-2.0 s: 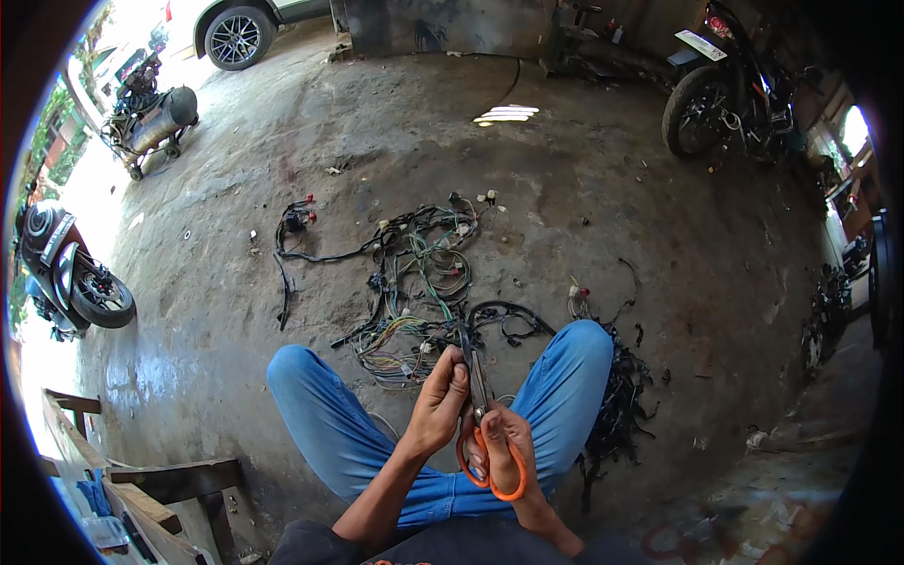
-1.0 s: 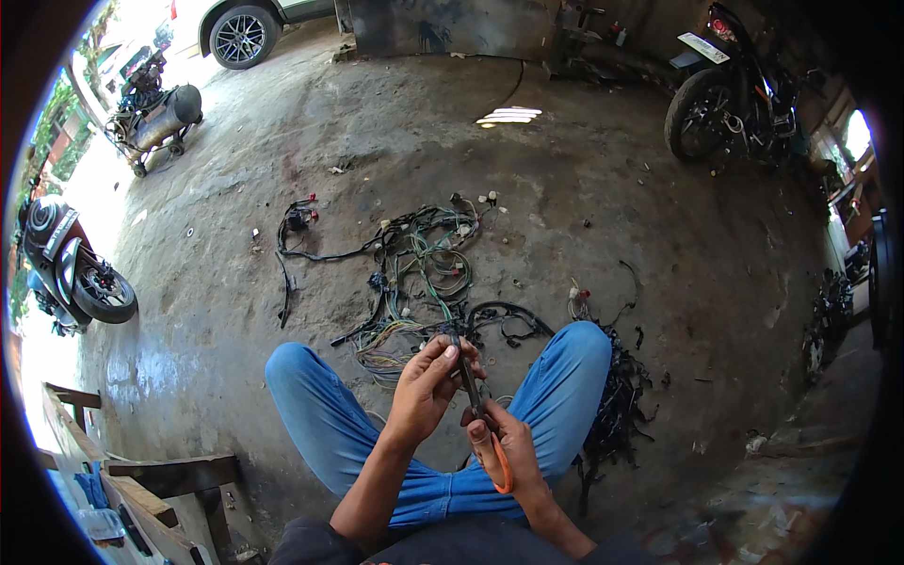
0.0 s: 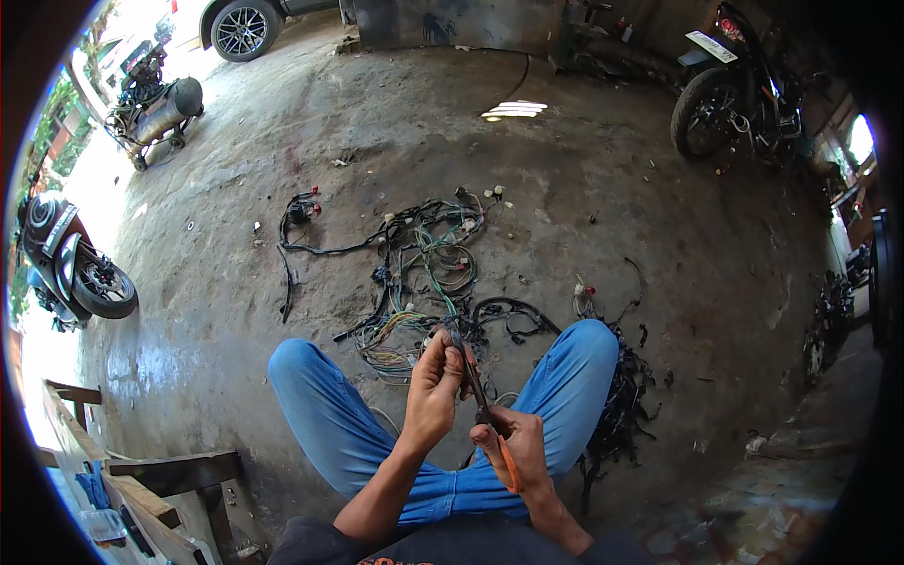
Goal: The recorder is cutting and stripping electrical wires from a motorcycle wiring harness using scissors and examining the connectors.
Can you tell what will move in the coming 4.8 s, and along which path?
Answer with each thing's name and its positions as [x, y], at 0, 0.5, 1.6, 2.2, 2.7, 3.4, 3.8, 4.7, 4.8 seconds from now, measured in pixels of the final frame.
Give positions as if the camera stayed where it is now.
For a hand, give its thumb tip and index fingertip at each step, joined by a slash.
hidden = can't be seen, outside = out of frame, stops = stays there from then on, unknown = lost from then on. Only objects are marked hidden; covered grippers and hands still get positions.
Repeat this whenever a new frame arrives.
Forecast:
left hand: [455, 350]/[465, 352] [460, 348]/[472, 353] [471, 367]/[488, 373] [467, 365]/[464, 379] [462, 367]/[474, 371] [447, 353]/[461, 361] [449, 352]/[462, 357] [466, 361]/[476, 368] [466, 362]/[476, 367]
right hand: [464, 432]/[494, 441] [496, 425]/[486, 453] [499, 432]/[487, 461] [513, 418]/[500, 461] [493, 420]/[482, 450] [490, 425]/[478, 458] [466, 420]/[479, 445] [494, 417]/[484, 456] [498, 412]/[487, 456]

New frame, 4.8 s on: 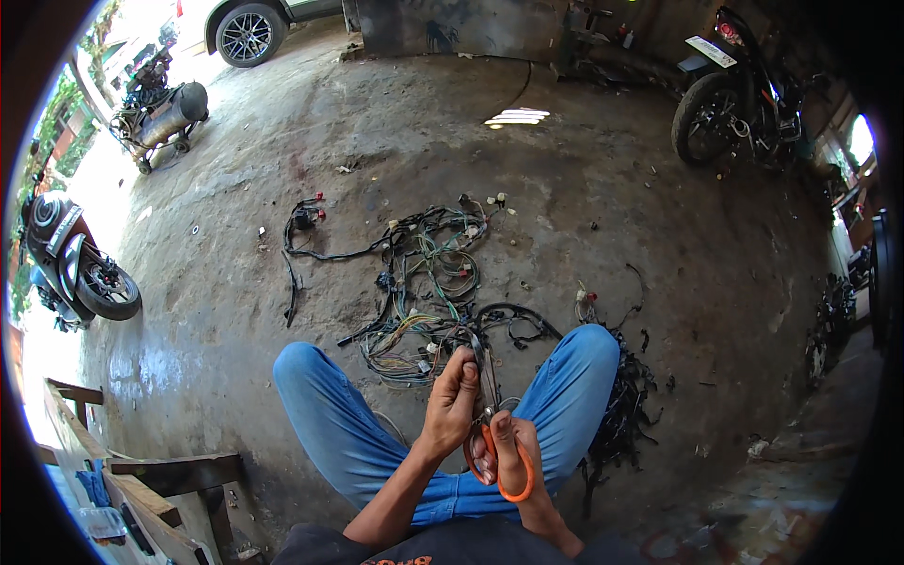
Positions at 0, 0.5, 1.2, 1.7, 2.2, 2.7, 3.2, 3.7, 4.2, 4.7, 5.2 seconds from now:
left hand: [469, 366]/[479, 370] [470, 369]/[476, 382] [443, 349]/[456, 344] [456, 345]/[470, 359] [454, 343]/[466, 352] [458, 344]/[471, 356] [470, 350]/[476, 364] [473, 359]/[474, 372] [461, 347]/[486, 354] [468, 348]/[479, 358] [477, 361]/[485, 366]
right hand: [500, 414]/[489, 458] [498, 417]/[490, 458] [461, 427]/[476, 446] [484, 428]/[476, 452] [505, 415]/[478, 458] [500, 409]/[481, 451] [495, 416]/[487, 449] [509, 415]/[498, 457] [508, 418]/[492, 456] [491, 425]/[481, 452] [503, 414]/[485, 453]

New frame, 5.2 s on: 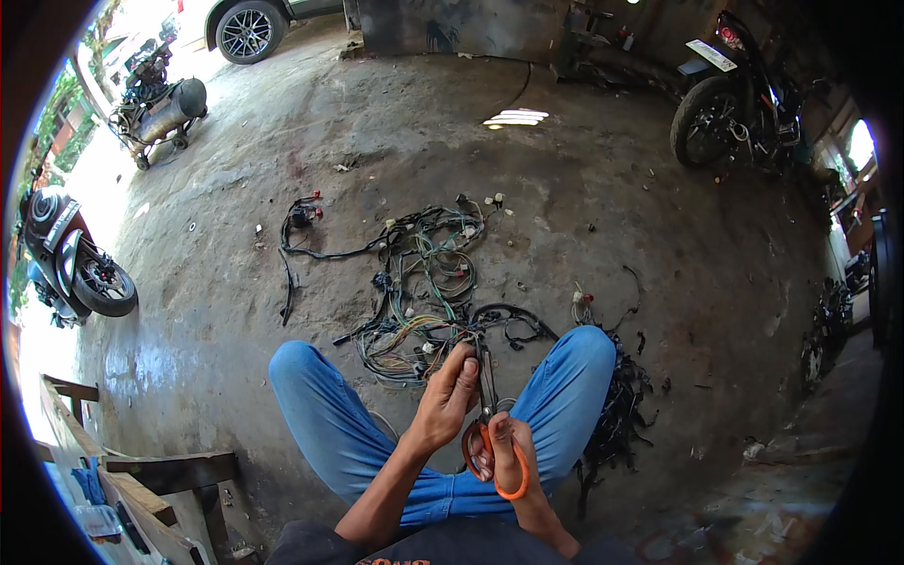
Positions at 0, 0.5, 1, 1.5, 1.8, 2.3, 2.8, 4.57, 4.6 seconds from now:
orange-handled scissors: [490, 421] [495, 417] [498, 416] [497, 413] [500, 409] [665, 367] hidden [517, 400] [517, 400]
motorcycle wiring harness: [446, 331] [448, 334] [450, 336] [449, 335] [453, 334] [422, 319] [435, 309] [447, 334] [447, 335]
piece of black tape wrap: hidden hidden hidden hidden hidden [419, 352] [436, 319] [457, 355] [457, 355]
left hand: [473, 362]/[481, 367] [479, 369]/[480, 378] [483, 371]/[481, 380] [483, 378]/[473, 380] [482, 380]/[478, 379] [407, 337]/[433, 340] [444, 323]/[458, 314] [459, 354]/[461, 351] [459, 353]/[460, 351]
right hand: [499, 415]/[481, 453] [514, 408]/[481, 452] [527, 402]/[486, 450] [526, 404]/[490, 452] [529, 399]/[491, 447] [673, 356]/[648, 381] [562, 441]/[566, 443] [462, 363]/[469, 359] [462, 362]/[470, 358]

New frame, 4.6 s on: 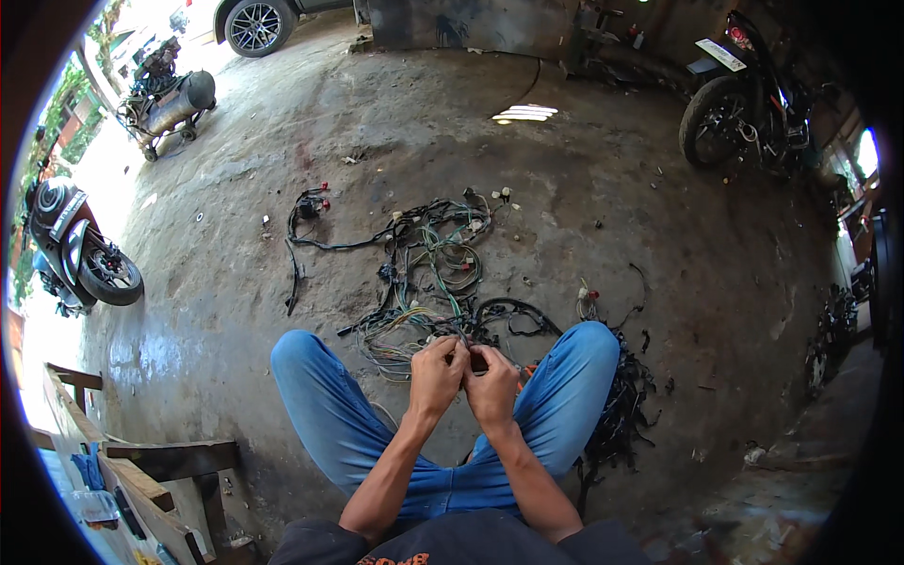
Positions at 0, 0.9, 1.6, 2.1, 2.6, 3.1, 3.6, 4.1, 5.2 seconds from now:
motorcycle wiring harness: [452, 326] [459, 330] [450, 264] [490, 279] [505, 263] [522, 287] [509, 304] [506, 274] [437, 330]
piece of black tape wrap: [462, 347] [367, 369] [282, 432] [271, 394] hidden hidden hidden hidden hidden
left hand: [463, 345]/[465, 344] [341, 346]/[364, 354] [285, 423]/[285, 435] [263, 366]/[259, 378] [571, 413]/[576, 406] [540, 368]/[552, 360] [451, 266]/[474, 300] [406, 206]/[418, 211] [407, 372]/[399, 370]
right hand: [466, 354]/[474, 351] [509, 314]/[501, 319] [558, 186]/[538, 182] [676, 140]/[650, 130] [694, 110]/[666, 101] [750, 141]/[716, 120] [814, 150]/[769, 121] [781, 156]/[763, 141] [430, 308]/[444, 308]

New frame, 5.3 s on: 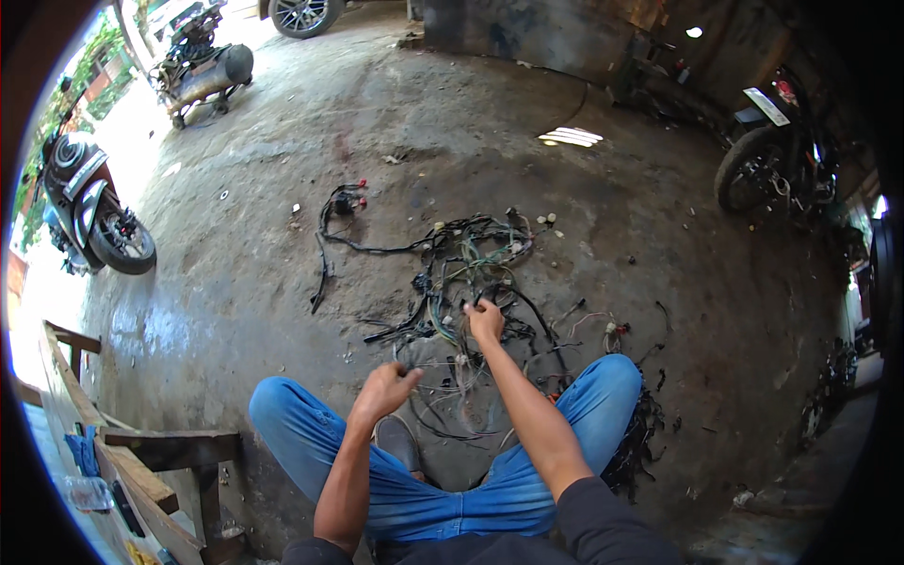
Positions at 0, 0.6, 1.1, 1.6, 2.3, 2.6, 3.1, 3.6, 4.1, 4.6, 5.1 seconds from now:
motorcycle wiring harness: [470, 336] [468, 324] [489, 307] [544, 317] [564, 328] [522, 368] [477, 435] [492, 445] [487, 450] [499, 452] [496, 418]
left hand: [424, 376]/[409, 381] [417, 213]/[455, 217] [479, 322]/[499, 337] [514, 384]/[525, 378] [464, 332]/[502, 337] [466, 304]/[477, 235] [277, 352]/[302, 319] [293, 430]/[345, 431] [294, 405]/[349, 416] [298, 389]/[346, 407] [300, 395]/[351, 351]
right hand: [466, 304]/[475, 308] [476, 353]/[468, 334] [543, 280]/[526, 252] [578, 318]/[540, 290] [584, 351]/[542, 323] [518, 392]/[521, 350] [537, 430]/[549, 405] [590, 401]/[612, 385] [581, 410]/[607, 394] [573, 419]/[599, 401] [575, 400]/[582, 383]

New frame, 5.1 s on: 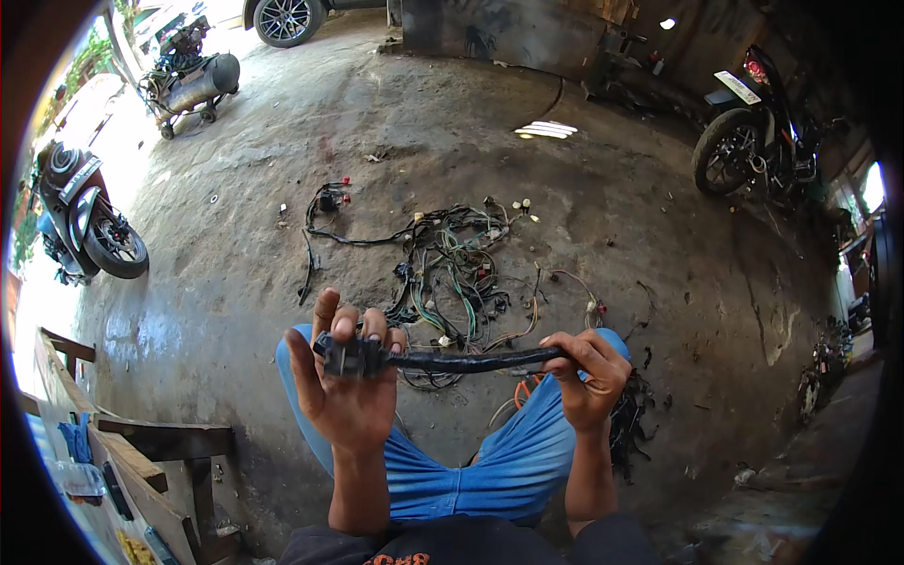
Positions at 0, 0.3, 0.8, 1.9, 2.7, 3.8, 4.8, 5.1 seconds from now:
motorcycle wiring harness: [466, 363] [465, 346] [460, 351] [444, 338] [547, 368] [493, 359] [491, 332] [480, 310]
left hand: [281, 338]/[328, 296] [323, 354]/[326, 285] [331, 331]/[345, 305] [284, 291]/[310, 281] [484, 395]/[488, 375] [456, 369]/[467, 373] [408, 361]/[406, 396] [397, 357]/[400, 393]
right hand: [549, 354]/[553, 335] [541, 361]/[545, 345] [543, 365]/[544, 358] [545, 391]/[537, 352] [605, 329]/[621, 290] [531, 371]/[542, 342] [564, 336]/[551, 310] [532, 300]/[528, 288]

